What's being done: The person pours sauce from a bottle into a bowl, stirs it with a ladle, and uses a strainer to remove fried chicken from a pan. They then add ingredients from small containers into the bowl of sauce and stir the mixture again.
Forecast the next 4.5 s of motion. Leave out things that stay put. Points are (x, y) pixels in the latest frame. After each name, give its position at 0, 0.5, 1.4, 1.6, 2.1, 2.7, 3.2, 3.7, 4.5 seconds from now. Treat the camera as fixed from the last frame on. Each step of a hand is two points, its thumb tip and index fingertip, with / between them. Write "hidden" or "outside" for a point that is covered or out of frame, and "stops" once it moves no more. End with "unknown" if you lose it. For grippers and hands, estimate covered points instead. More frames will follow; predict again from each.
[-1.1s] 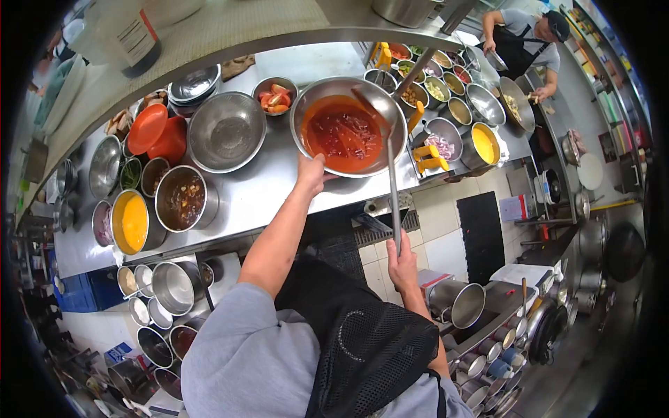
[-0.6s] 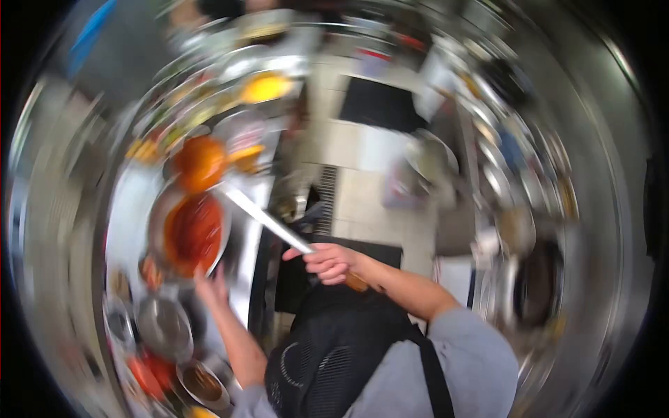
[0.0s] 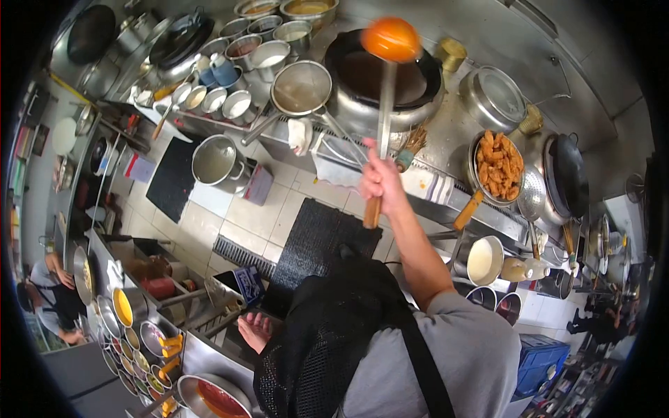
large steel bowl of red sauce: (215, 399) (215, 399) (215, 399) (215, 399) (223, 391) (222, 326) (171, 217) (165, 171) (155, 159)
long steel ladle with wooden grip: (386, 110) (454, 152) hidden hidden hidden hidden hidden hidden hidden
small metal spoon: hidden hidden hidden hidden hidden hidden (213, 93) (201, 94) (178, 96)
left hand: (238, 318)/(239, 312) (256, 293)/(257, 291) (245, 379)/(251, 376) (230, 410)/(242, 399) (242, 386)/(241, 386) (263, 336)/(262, 334) (183, 238)/(180, 237) (159, 193)/(158, 191) (141, 177)/(143, 175)
right hand: (374, 148)/(364, 139) (436, 169)/(453, 165) (238, 127)/(233, 118) (197, 245)/(191, 241) (215, 234)/(213, 232) (200, 129)/(207, 117) (213, 85)/(215, 84) (207, 97)/(204, 94) (181, 96)/(184, 97)

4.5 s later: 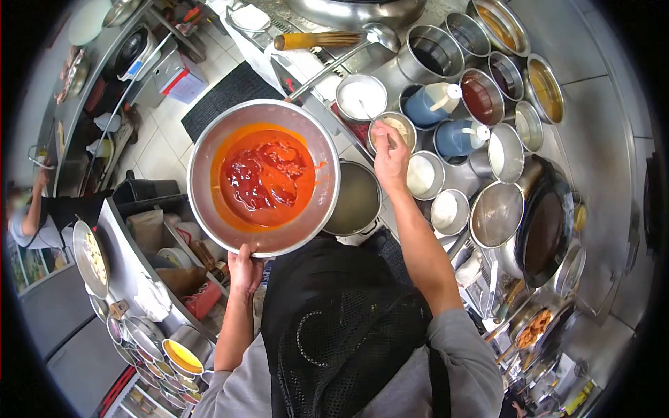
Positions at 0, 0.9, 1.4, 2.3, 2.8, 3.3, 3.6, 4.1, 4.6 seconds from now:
large steel bowl of red sauce: (263, 178) (264, 174) (264, 177) (267, 181) (266, 177) (265, 176) (266, 175) (271, 174) (276, 173)
small metal spoon: (369, 115) (419, 109) (373, 96) (391, 112) (411, 92) (382, 123) (404, 124) (411, 125) (413, 128)
right hand: (380, 127)/(377, 121) (408, 91)/(407, 76) (376, 102)/(376, 90) (411, 114)/(404, 112) (416, 103)/(413, 94) (395, 127)/(388, 123) (423, 130)/(415, 125) (431, 129)/(424, 124) (431, 128)/(424, 124)

